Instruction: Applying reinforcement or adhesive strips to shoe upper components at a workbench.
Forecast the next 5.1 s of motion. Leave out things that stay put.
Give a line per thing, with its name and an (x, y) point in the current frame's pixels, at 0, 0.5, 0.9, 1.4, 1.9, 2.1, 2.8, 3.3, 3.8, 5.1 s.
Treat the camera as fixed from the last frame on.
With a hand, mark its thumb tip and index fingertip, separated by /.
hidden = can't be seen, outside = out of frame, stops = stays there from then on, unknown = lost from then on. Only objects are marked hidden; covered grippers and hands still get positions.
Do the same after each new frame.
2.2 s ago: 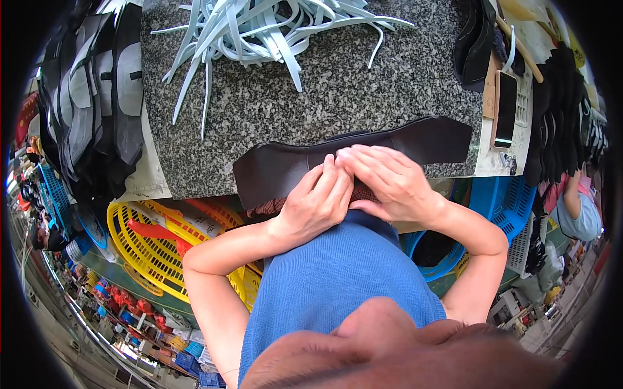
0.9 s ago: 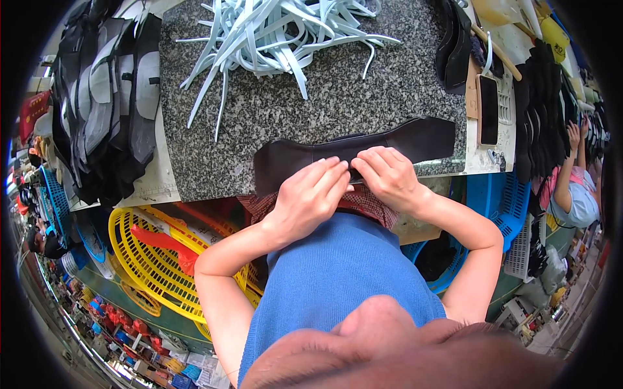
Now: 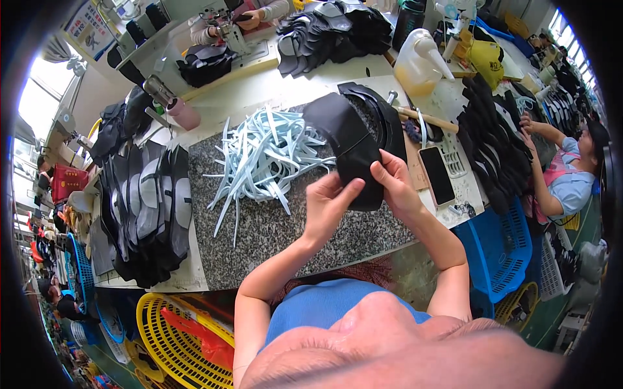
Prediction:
black shoe upper piece: (354, 151) (388, 118) (369, 117) (380, 115) stops
black shoe upper piece with grey patch: (148, 193) (148, 193) (136, 193) (157, 167) (117, 175) (160, 186) (302, 241) (302, 241) (302, 241) (293, 247)
light blue strip: hidden hidden hidden hidden hidden hidden (265, 140) (278, 129) (286, 241) (291, 244)
left hand: (353, 181)/(356, 175) (326, 180)/(318, 157) (156, 170)/(134, 183) (166, 181)/(137, 183) (131, 183)/(117, 172) (175, 219)/(146, 188) (274, 155)/(259, 126) (255, 149)/(262, 138) (273, 245)/(272, 237) (281, 265)/(281, 255)
right hand: (368, 165)/(355, 161) (407, 104)/(397, 104) (359, 114)/(360, 91) (258, 158)/(254, 156) (251, 162)/(260, 153) (260, 147)/(262, 144) (274, 146)/(268, 149) (281, 108)/(271, 101) (299, 243)/(297, 246) (302, 240)/(306, 233)

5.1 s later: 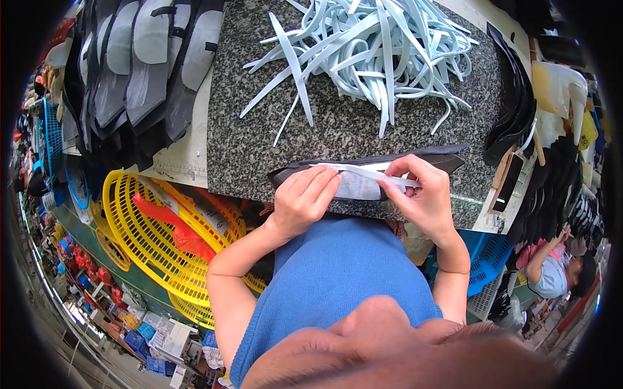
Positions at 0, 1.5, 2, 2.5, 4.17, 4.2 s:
black shoe upper piece with grey patch: (362, 180) (387, 173) (391, 170) (386, 170) (391, 182) (391, 182)
light blue strip: (360, 172) (391, 160) (397, 156) (388, 155) (372, 171) (371, 171)
left hand: (329, 190)/(335, 177) (386, 185)/(399, 158) (386, 181)/(409, 153) (377, 194)/(396, 168) (369, 202)/(384, 180) (369, 203)/(382, 182)
right hand: (380, 180)/(390, 173) (431, 157)/(436, 153) (429, 144)/(438, 143) (429, 157)/(423, 145) (406, 193)/(407, 183) (405, 196)/(405, 187)

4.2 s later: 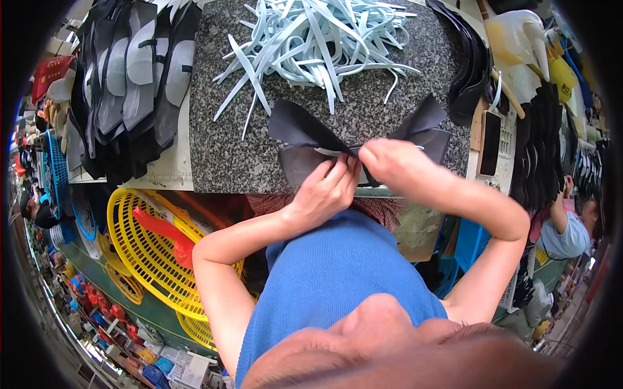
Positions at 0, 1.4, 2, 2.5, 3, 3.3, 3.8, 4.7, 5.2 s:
black shoe upper piece with grey patch: (356, 159) (342, 174) (335, 175) (335, 174) (336, 174) (334, 176) (338, 177) (357, 166) (362, 167)
light blue strip: (336, 153) hidden hidden hidden hidden hidden hidden (396, 170) (389, 168)
left hand: (342, 184)/(350, 161) (295, 185)/(308, 167) (284, 187)/(295, 173) (287, 170)/(285, 155) (286, 171)/(291, 160) (280, 171)/(289, 160) (285, 203)/(298, 186) (374, 174)/(376, 158) (363, 159)/(367, 158)
right hand: (374, 170)/(371, 160) (343, 195)/(324, 169) (316, 208)/(305, 169) (327, 183)/(319, 170) (324, 190)/(315, 171) (306, 211)/(303, 169) (313, 213)/(309, 169) (408, 179)/(414, 168) (406, 178)/(412, 174)

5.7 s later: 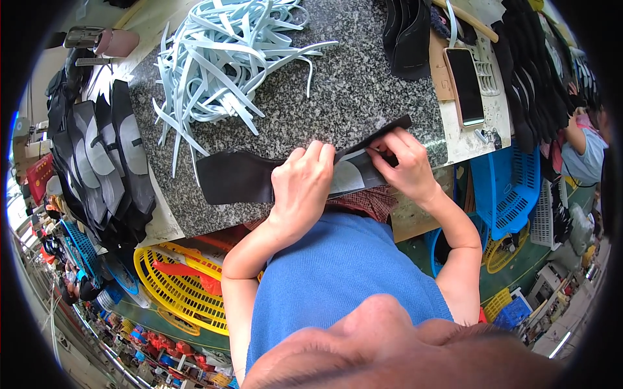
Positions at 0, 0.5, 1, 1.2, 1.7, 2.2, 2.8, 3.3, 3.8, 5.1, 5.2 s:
black shoe upper piece with grey patch: (313, 171) (311, 176) (312, 175) (311, 175) (315, 178) (316, 180) (314, 180) (313, 180) (310, 178) (285, 129) (285, 120)
left hand: (328, 166)/(322, 163) (329, 181)/(328, 169) (322, 188)/(330, 164) (323, 190)/(343, 155) (354, 184)/(370, 146) (373, 171)/(370, 148) (370, 178)/(372, 147) (363, 179)/(369, 146) (323, 194)/(322, 176) (313, 178)/(299, 137) (318, 160)/(319, 138)
right hand: (372, 154)/(378, 145) (385, 155)/(367, 143) (388, 152)/(370, 145) (393, 147)/(369, 144) (406, 141)/(380, 139) (402, 136)/(385, 132) (392, 139)/(385, 132) (385, 170)/(379, 142) (352, 196)/(342, 164) (323, 155)/(323, 139) (334, 143)/(332, 126)

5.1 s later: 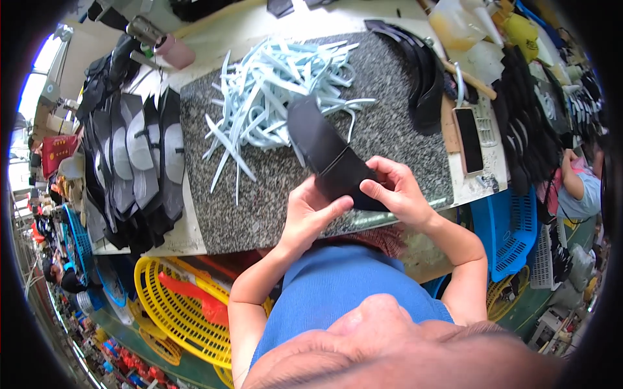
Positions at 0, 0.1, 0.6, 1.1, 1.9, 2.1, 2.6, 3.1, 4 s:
black shoe upper piece with grey patch: (336, 160) (339, 151) (428, 69) (414, 66) stops
black shoe upper piece with grey patch: (139, 148) (139, 148) (139, 148) (142, 135) (324, 225) (329, 218) (317, 223) (321, 222) (324, 224)
light blue strip: (230, 148) (230, 148) (230, 148) (230, 148) (238, 88) (309, 153) (296, 226) (292, 220) (321, 211)
left hand: (349, 204)/(339, 172) (356, 189)/(357, 173) (324, 159)/(327, 140) (154, 139)/(128, 141) (318, 249)/(318, 203) (341, 237)/(327, 185) (286, 231)/(283, 220) (280, 227)/(273, 221) (295, 239)/(301, 224)
right hand: (359, 187)/(359, 175) (371, 176)/(369, 164) (451, 60)/(445, 57) (355, 72)/(345, 58) (234, 89)/(228, 87) (321, 154)/(308, 150) (311, 226)/(315, 223) (300, 220)/(304, 217) (355, 200)/(358, 194)

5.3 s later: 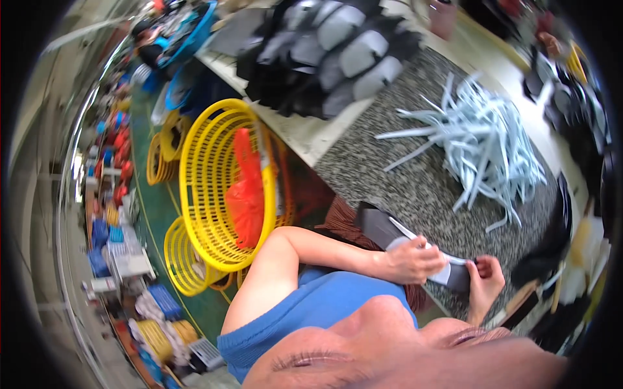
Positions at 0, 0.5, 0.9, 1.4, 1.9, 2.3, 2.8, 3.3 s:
black shoe upper piece with grey patch: (423, 258) (429, 252) (431, 253) (428, 253) (417, 245) (434, 241) (478, 209) (506, 167)
light blue strip: (426, 248) (427, 240) (431, 242) (431, 243) (427, 240) (445, 239) (482, 210) hidden
left hand: (425, 274)/(443, 259) (416, 266)/(424, 261) (415, 267)/(420, 260) (410, 265)/(416, 256) (399, 258)/(408, 255) (397, 232)/(413, 231) (458, 237)/(468, 227) (469, 197)/(475, 188)
right hand: (469, 264)/(478, 262) (472, 255)/(477, 254) (471, 256)/(477, 255) (460, 271)/(476, 256) (423, 269)/(427, 250) (419, 262)/(425, 252) (450, 223)/(455, 211) (451, 217)/(465, 199)

